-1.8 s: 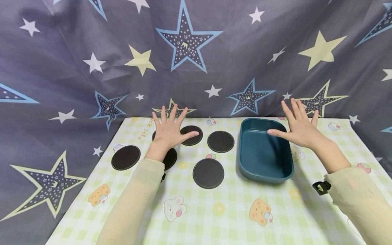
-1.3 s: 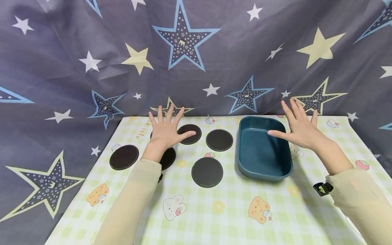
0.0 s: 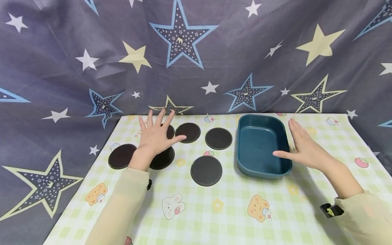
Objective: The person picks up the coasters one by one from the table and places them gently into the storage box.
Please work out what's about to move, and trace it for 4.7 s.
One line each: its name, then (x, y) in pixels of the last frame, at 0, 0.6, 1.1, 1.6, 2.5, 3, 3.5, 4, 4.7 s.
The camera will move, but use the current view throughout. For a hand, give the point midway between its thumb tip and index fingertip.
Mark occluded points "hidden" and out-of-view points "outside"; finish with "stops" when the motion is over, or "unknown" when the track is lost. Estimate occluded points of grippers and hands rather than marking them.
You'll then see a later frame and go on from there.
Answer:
right hand: (276, 135) (274, 146) (274, 150) (275, 153) unknown

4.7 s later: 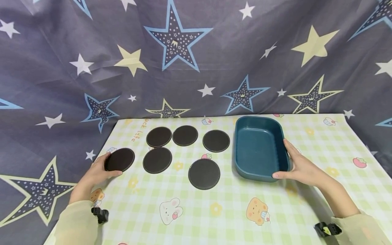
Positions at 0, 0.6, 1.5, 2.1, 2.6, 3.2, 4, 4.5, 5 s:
round dark coaster: (119, 161) (121, 159) (121, 159) (122, 158) (124, 155) (129, 153) (141, 150) (150, 149) (158, 148)
left hand: (112, 162) (113, 160) (107, 156) (108, 154) (109, 152) (114, 149) (127, 146) (135, 144) (144, 143)

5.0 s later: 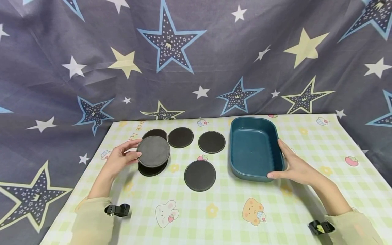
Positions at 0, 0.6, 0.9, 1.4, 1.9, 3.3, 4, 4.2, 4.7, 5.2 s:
round dark coaster: (153, 151) (164, 150) (170, 149) (179, 148) (189, 146) (216, 145) (234, 144) (241, 145) (251, 146) (254, 146)
left hand: (139, 145) (149, 143) (154, 142) (164, 141) (175, 139) (200, 137) (220, 136) (226, 136) (235, 136) (240, 134)

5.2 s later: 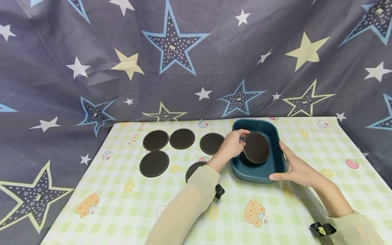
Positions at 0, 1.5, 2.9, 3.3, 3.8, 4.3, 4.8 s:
left hand: (242, 136) (248, 138) (238, 142) (231, 144) (216, 147) (205, 152) (199, 160)

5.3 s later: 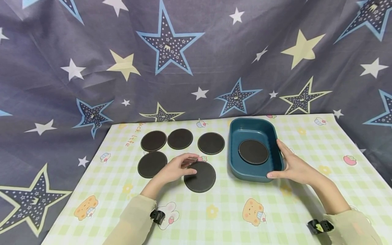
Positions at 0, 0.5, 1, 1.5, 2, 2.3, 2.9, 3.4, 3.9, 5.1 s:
round dark coaster: (200, 177) (200, 177) (200, 177) (200, 177) (200, 176) (200, 174) (201, 173) (203, 173) (204, 170) (213, 156)
left hand: (193, 163) (191, 167) (190, 171) (190, 173) (192, 172) (193, 172) (190, 166) (189, 163) (190, 160) (197, 148)

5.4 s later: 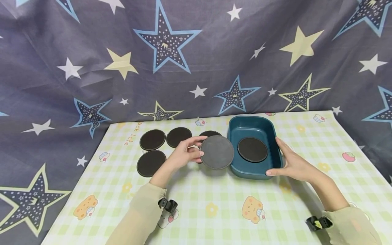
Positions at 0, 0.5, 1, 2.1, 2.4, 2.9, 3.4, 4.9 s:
round dark coaster: (217, 152) (227, 148) (236, 146) (248, 146) (249, 147) (252, 146) stops
left hand: (201, 145) (211, 142) (220, 139) (234, 136) (236, 136) (242, 138) (243, 135) (229, 134)

